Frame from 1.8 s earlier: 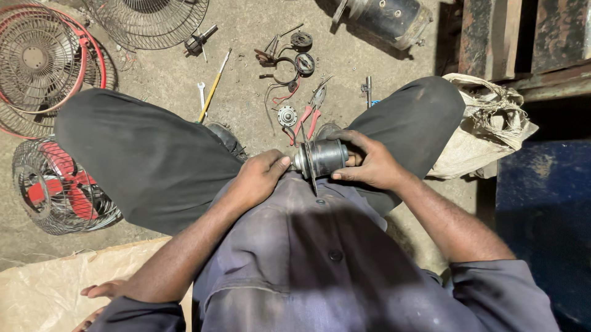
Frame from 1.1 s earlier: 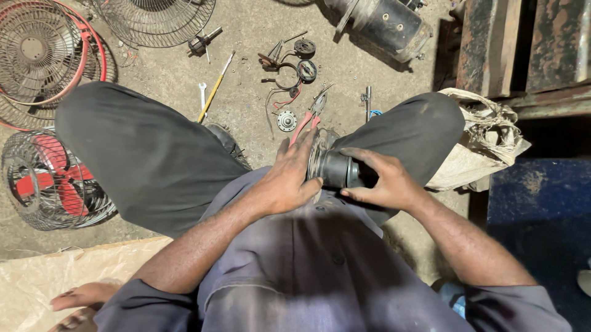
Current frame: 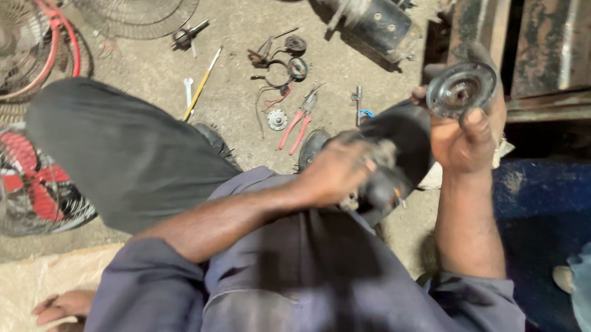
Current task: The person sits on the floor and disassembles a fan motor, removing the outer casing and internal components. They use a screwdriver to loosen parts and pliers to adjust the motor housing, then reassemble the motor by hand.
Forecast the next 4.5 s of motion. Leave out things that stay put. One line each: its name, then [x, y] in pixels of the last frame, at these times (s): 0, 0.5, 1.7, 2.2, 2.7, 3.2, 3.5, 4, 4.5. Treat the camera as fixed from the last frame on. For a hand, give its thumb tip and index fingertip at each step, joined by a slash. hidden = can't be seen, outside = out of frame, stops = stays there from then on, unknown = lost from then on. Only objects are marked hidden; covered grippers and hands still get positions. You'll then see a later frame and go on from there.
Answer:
black fan motor body with mounting flange: [377, 180] [411, 217] [375, 201] stops
dark round motor end cap: [461, 90] [413, 106] [393, 94] [381, 108] [361, 124] [357, 116] [360, 116] [358, 111] [371, 125]
silver round motor end cap: [276, 119] [276, 119] hidden [324, 93] [340, 98] [357, 84] [360, 84] [364, 80] [384, 99]
long screwdriver with green handle and yellow shaft: [199, 92] [199, 92] [199, 92] [199, 92] [199, 92] [199, 92] [211, 97] [232, 47] [280, 148]
left hand: [371, 167]/[372, 146] [419, 207]/[422, 185] [284, 124]/[284, 120] [309, 85]/[322, 81] [330, 88]/[342, 84] [223, 67]/[223, 68] [209, 95]/[207, 93] [242, 53]/[249, 31] [315, 147]/[315, 122]
right hand: [473, 118]/[468, 57] [438, 112]/[401, 83] [406, 88]/[384, 84] [384, 102]/[383, 83] [362, 105]/[353, 97] [359, 92]/[355, 75] [370, 83]/[356, 77] [384, 76]/[360, 75] [402, 93]/[383, 81]

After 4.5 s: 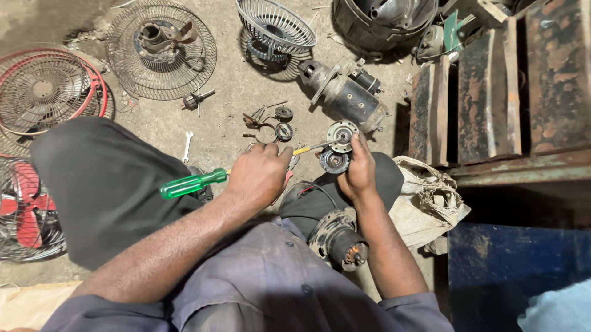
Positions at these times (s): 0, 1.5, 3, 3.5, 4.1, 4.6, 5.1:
dark round motor end cap: [334, 160] [331, 157] [337, 151] [339, 151] stops
silver round motor end cap: [343, 136] [328, 131] [336, 129] [338, 129] [346, 130] stops
long screwdriver with green handle and yellow shaft: [254, 166] [263, 173] [272, 177] [271, 176] [280, 177] stops
left hand: [286, 175]/[286, 152] [287, 170]/[286, 161] [297, 171]/[298, 169] [299, 167]/[300, 165] [306, 168]/[309, 160] stops
right hand: [357, 134]/[342, 125] [355, 136]/[341, 136] [369, 133]/[354, 129] [370, 132]/[355, 131] [378, 134]/[361, 134] stops

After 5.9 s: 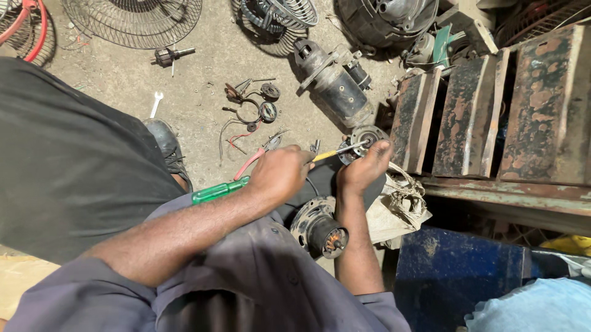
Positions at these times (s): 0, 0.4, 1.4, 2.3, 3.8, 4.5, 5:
dark round motor end cap: [347, 151] [348, 151] [350, 150] [337, 162] [350, 164] [325, 174] [338, 147]
silver round motor end cap: [368, 141] [369, 140] [369, 138] [356, 156] [357, 153] [321, 156] [238, 154]
long screwdriver with green handle and yellow shaft: [280, 170] [280, 170] [287, 169] [256, 166] [182, 111] [175, 108] [175, 108]
left hand: [309, 165]/[312, 158] [310, 166]/[310, 160] [311, 165]/[311, 155] [314, 165]/[314, 163] [216, 129]/[217, 124] [322, 156]/[316, 136] [238, 144]/[233, 135]
right hand: [388, 141]/[373, 140] [387, 142]/[374, 138] [389, 137]/[372, 139] [376, 140]/[358, 139] [375, 138]/[353, 120] [349, 139]/[337, 122] [348, 147]/[344, 120]

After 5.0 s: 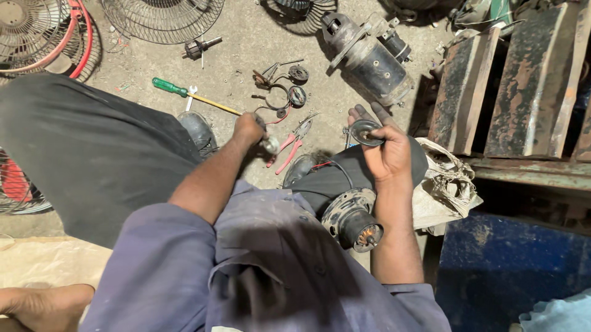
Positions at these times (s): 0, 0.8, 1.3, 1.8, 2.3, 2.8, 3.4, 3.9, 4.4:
black fan motor body with mounting flange: [354, 221] [354, 221] [354, 221] [354, 221] [354, 221] [354, 221] [354, 221] [367, 205] [352, 196]
dark round motor end cap: [367, 133] [356, 132] [345, 122] [348, 126] [347, 125] [352, 128] [420, 142] [447, 223] [388, 206]
silver round motor end cap: [270, 145] [243, 157] stops
left hand: [267, 135]/[262, 127] [358, 132]/[348, 113] [347, 122]/[344, 110] [348, 123]/[346, 119] [345, 127]/[342, 119] [347, 128]/[344, 122] [371, 161]/[360, 147] [365, 182]/[359, 182] [347, 176]/[336, 169]
right hand: [376, 132]/[372, 104] [373, 119]/[377, 92] [349, 127]/[351, 113] [354, 125]/[354, 116] [350, 129]/[351, 115] [347, 130]/[354, 117] [421, 141]/[428, 132] [478, 238]/[448, 206] [386, 227]/[404, 192]

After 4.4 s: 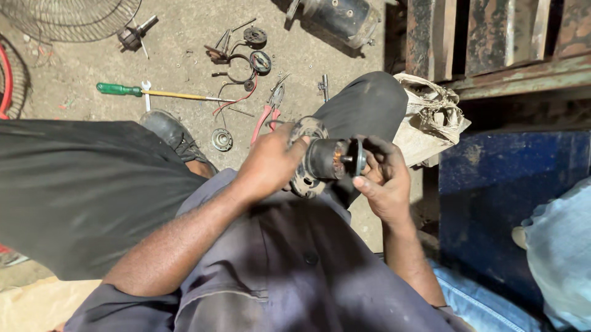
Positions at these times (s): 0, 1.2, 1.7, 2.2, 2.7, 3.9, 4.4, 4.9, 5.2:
black fan motor body with mounting flange: [318, 158] [360, 154] [361, 154] [361, 155] [350, 162] [350, 161] [338, 164] [314, 161] [314, 162]
dark round motor end cap: [357, 158] [369, 170] [366, 171] [366, 172] [363, 175] [368, 175] [352, 171] [336, 160] [334, 160]
left hand: [306, 138]/[296, 132] [335, 172]/[322, 154] [340, 180]/[323, 156] [345, 178]/[324, 159] [319, 166]/[311, 154] [317, 181]/[313, 152] [308, 180]/[305, 158] [294, 166]/[301, 153] [293, 166]/[299, 154]
right hand: [358, 181]/[372, 138] [361, 194]/[373, 151] [356, 194]/[371, 153] [359, 197]/[370, 153] [355, 197]/[365, 155] [357, 191]/[367, 154] [337, 200]/[352, 151] [328, 187]/[330, 139] [329, 188]/[331, 139]

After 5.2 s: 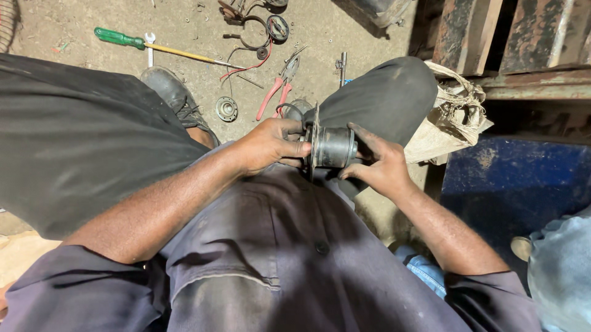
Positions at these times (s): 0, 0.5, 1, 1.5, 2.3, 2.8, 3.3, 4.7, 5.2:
black fan motor body with mounting flange: [325, 146] [326, 142] [316, 137] [336, 134] [330, 140] [319, 130] [312, 122] [340, 177] [344, 182]
dark round motor end cap: [352, 148] [353, 146] [329, 151] [330, 166] [328, 170] [329, 128] [321, 96] [353, 207] [361, 217]
left hand: [308, 146]/[316, 135] [307, 144]/[317, 135] [312, 98]/[339, 103] [318, 167]/[308, 95] [314, 177]/[301, 106] [319, 128]/[311, 102] [308, 85]/[306, 101] [331, 211]/[340, 148] [339, 217]/[355, 166]
right hand: [340, 176]/[352, 126] [340, 174]/[355, 123] [377, 162]/[380, 87] [355, 175]/[363, 121] [345, 187]/[355, 127] [353, 128]/[329, 108] [339, 93]/[318, 97] [364, 222]/[367, 131] [353, 241]/[375, 155]

